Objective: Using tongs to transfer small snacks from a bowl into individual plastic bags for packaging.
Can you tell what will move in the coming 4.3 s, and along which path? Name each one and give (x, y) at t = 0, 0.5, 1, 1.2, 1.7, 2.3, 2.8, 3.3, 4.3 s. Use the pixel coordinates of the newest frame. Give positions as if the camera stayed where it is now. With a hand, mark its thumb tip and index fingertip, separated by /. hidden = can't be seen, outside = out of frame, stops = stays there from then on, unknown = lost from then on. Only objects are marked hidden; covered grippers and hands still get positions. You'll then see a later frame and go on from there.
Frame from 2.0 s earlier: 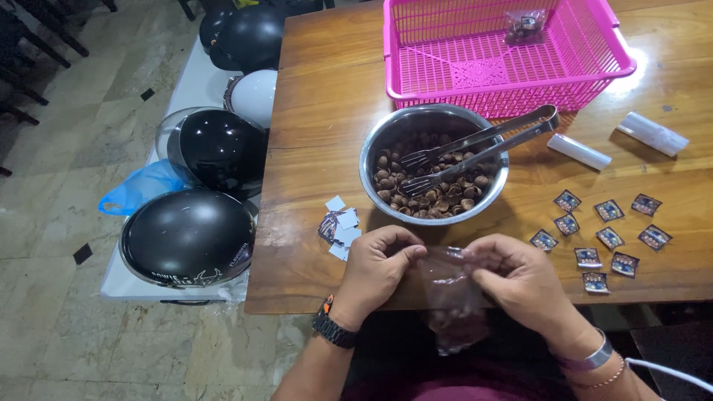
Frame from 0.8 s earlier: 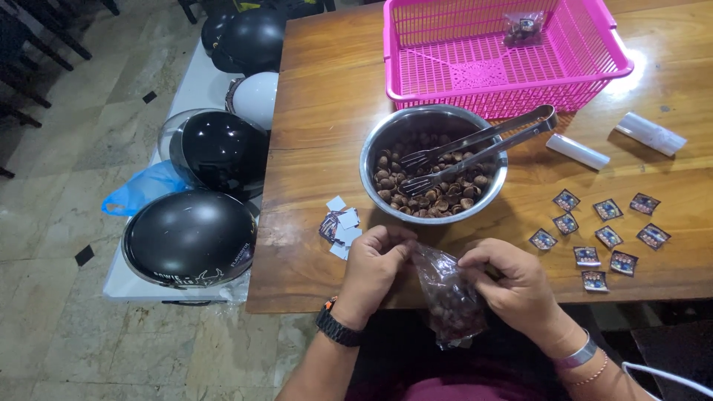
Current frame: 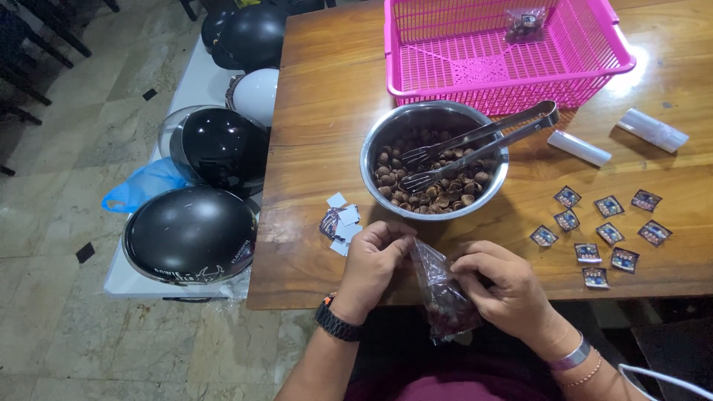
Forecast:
clear bag filled with snacks: (446, 294) (444, 294) (445, 293) (446, 293) (446, 296) (439, 296) (429, 294) (435, 298) (440, 294)
left hand: (413, 240)/(415, 236) (409, 236)/(417, 231) (416, 263)/(403, 246) (425, 273)/(421, 267) (427, 276)/(430, 253) (421, 274)/(423, 251) (414, 275)/(421, 249) (423, 274)/(431, 254) (429, 269)/(439, 244)
right hand: (457, 271)/(454, 272) (449, 274)/(446, 278) (450, 271)/(447, 275) (455, 275)/(449, 273) (456, 275)/(449, 274) (455, 280)/(451, 276) (454, 283)/(455, 278) (451, 285)/(446, 255) (453, 276)/(443, 252)

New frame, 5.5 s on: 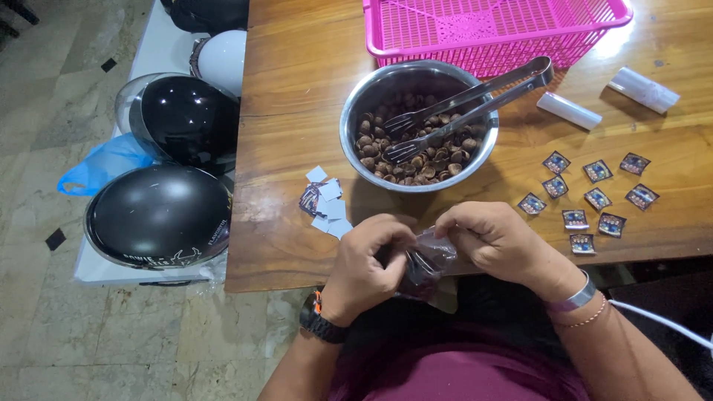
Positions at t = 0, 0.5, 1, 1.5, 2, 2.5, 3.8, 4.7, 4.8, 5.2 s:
clear bag filled with snacks: (424, 265) (422, 267) (421, 263) (423, 264) (426, 275) (428, 275) (432, 248) (438, 253) stops
left hand: (409, 241)/(417, 237) (417, 237)/(418, 228) (414, 237)/(414, 235) (415, 238)/(414, 234) (438, 240)/(438, 238) (439, 238)/(441, 241) (424, 246)/(417, 212) (434, 272)/(435, 246) stops
right hand: (452, 227)/(438, 235) (450, 227)/(436, 238) (432, 256)/(431, 231) (441, 248)/(442, 224) (439, 248)/(446, 236) (446, 255)/(442, 244) (455, 215)/(450, 217) (465, 246)/(452, 243) (489, 231)/(480, 225) (633, 169)/(642, 161)

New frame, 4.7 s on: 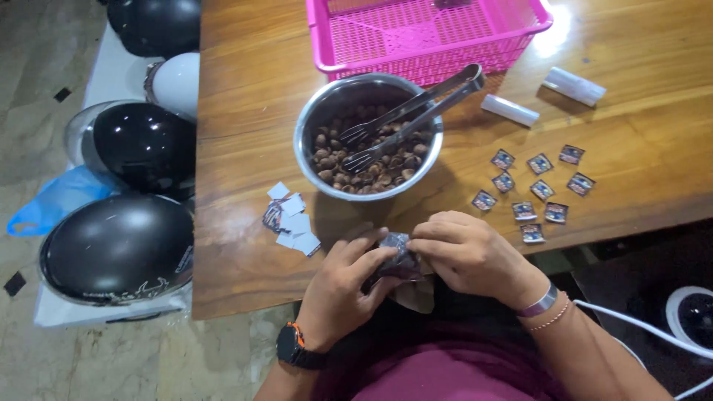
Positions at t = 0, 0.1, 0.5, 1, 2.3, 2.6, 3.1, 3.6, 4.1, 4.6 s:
clear bag filled with snacks: (399, 256) (397, 257) (400, 253) (396, 254) (385, 262) (380, 263) (384, 261) (384, 262) (386, 256) (394, 252)
small printed sticker label: (504, 182) (504, 182) (504, 182) (504, 182) (392, 258) (389, 263) (387, 258) (389, 257) stops
left hand: (398, 276)/(396, 250) (397, 277)/(394, 251) (398, 275)/(392, 251) (397, 277)/(392, 236) (396, 277)/(395, 238) (397, 279)/(392, 239) (396, 280)/(391, 237) (395, 277)/(385, 255) (392, 275)/(384, 261) (393, 274)/(383, 240)
right hand: (422, 247)/(410, 246) (442, 230)/(433, 226) (568, 161)/(574, 153) (516, 179)/(520, 176) (399, 253)/(388, 245) (393, 255)/(389, 250) (394, 255)/(399, 243) (402, 253)/(394, 249) (398, 269)/(391, 255) (398, 265)/(397, 222)

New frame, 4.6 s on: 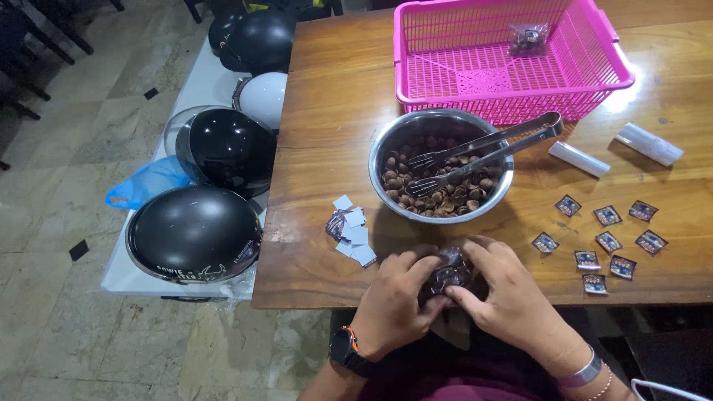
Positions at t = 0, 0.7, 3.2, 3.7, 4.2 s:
clear bag filled with snacks: (450, 276) (444, 275) (552, 22) (519, 44) (496, 48)
small printed sticker label: (448, 278) hidden (555, 20) (524, 34) (496, 47)
right hand: (451, 290)/(455, 248) (450, 288)/(449, 252) (573, 7)/(564, 10) (534, 51)/(534, 51) outside/(631, 0)

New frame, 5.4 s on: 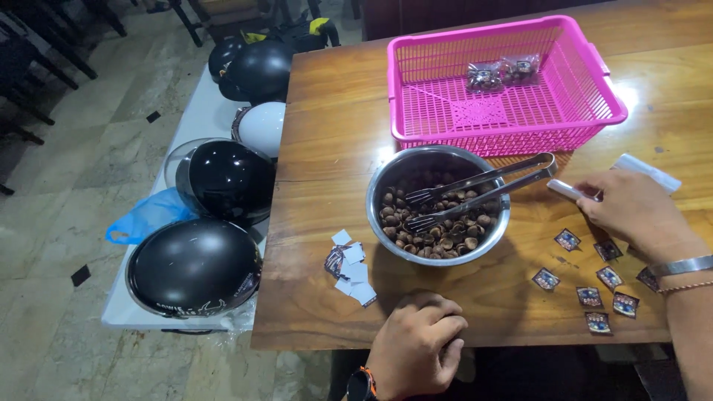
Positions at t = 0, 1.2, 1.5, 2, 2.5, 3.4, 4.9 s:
empty clear plastic bag: hidden (583, 186) (615, 164) (522, 295) (464, 383) (427, 393) outside
slim roll of clear plastic bags: (572, 194) (577, 210) (580, 216) stops
left hand: (458, 342)/(462, 331) (464, 351)/(466, 341) (464, 349)/(466, 340) (481, 368)/(475, 304) (453, 385)/(448, 381) (388, 382)/(392, 365) outside/(353, 397)
right hand: (581, 197)/(574, 190) (597, 177)/(595, 176) (624, 159)/(635, 158) (548, 304)/(532, 316) (478, 370)/(469, 362) (473, 369)/(468, 354) (460, 365)/(455, 351)

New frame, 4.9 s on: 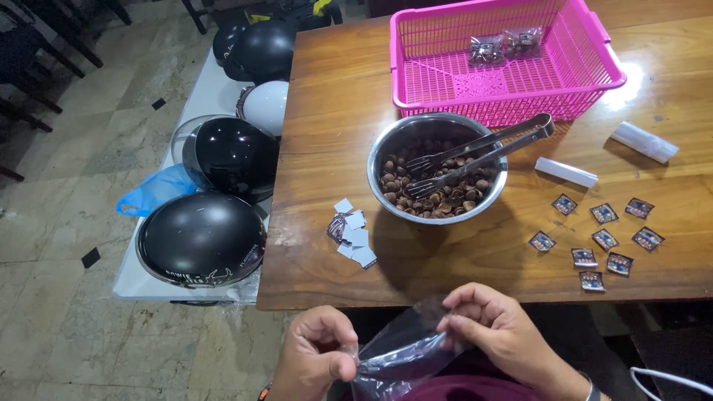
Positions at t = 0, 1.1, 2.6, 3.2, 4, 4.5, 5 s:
empty clear plastic bag: (403, 351) (441, 339) (435, 357) (442, 342) (462, 341) (466, 340) (458, 329)
left hand: (353, 369)/(348, 342) (443, 356)/(430, 367) (426, 370)/(422, 366) (436, 368)/(433, 360) (443, 357)/(442, 348) (443, 357)/(443, 354) (436, 353)/(440, 330)
right hand: (451, 318)/(447, 305) (451, 359)/(454, 362) (454, 371)/(455, 372) (456, 377)/(460, 368) (453, 353)/(471, 359) (453, 351)/(473, 357) (461, 343)/(461, 318)

